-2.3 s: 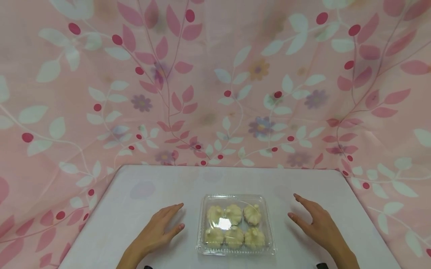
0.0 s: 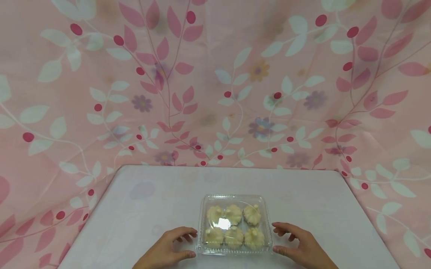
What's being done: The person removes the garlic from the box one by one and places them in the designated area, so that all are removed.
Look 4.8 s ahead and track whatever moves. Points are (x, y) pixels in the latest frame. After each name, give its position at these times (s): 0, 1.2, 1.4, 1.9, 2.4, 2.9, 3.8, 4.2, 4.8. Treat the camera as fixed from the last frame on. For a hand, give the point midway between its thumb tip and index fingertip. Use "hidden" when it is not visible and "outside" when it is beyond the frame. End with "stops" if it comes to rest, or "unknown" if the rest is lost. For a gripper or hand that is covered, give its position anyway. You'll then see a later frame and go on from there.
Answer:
right hand: (272, 237) (271, 246) (272, 246) (272, 246) (271, 246) (272, 246) (274, 254) stops

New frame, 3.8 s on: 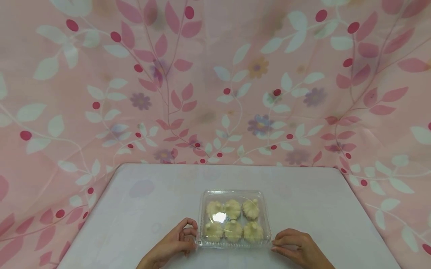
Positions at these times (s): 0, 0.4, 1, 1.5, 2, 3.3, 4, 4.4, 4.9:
right hand: (274, 251) (274, 251) (273, 250) (271, 247) (272, 246) (273, 238) (278, 224) (278, 212) (276, 200)

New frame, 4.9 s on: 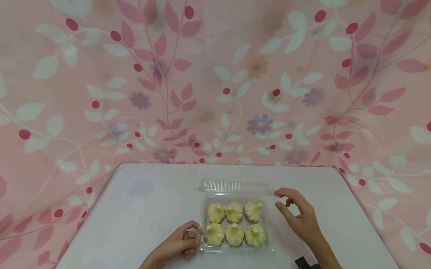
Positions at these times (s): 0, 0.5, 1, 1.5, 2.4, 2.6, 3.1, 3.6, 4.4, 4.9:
right hand: (275, 200) (275, 193) (270, 188) (265, 192) (263, 201) (262, 201) (265, 202) (266, 208) (263, 224) (260, 231)

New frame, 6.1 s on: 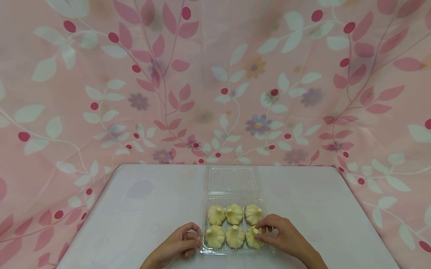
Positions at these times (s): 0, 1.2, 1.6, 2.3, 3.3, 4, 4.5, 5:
white garlic bulb: (255, 238) (257, 236) (259, 234) (265, 228) (281, 208) (282, 202) stops
right hand: (256, 236) (260, 230) (263, 228) (272, 220) (287, 201) (287, 196) stops

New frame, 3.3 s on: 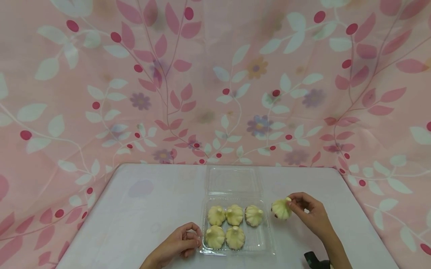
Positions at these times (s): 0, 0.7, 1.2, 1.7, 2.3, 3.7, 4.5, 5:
right hand: (288, 202) (288, 197) (286, 198) (286, 198) (289, 202) (288, 204) (274, 210) (263, 216)

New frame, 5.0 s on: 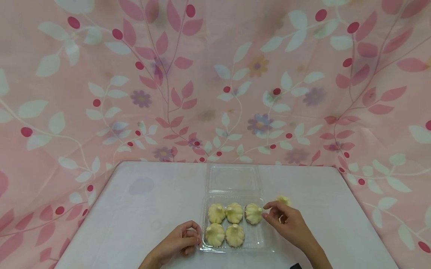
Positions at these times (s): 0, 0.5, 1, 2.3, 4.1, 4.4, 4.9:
white garlic bulb: (235, 235) (235, 235) (235, 235) (235, 235) (235, 235) (236, 234) (244, 226)
right hand: (263, 214) (254, 220) (246, 225) (236, 230) (233, 232) (236, 230) (245, 222)

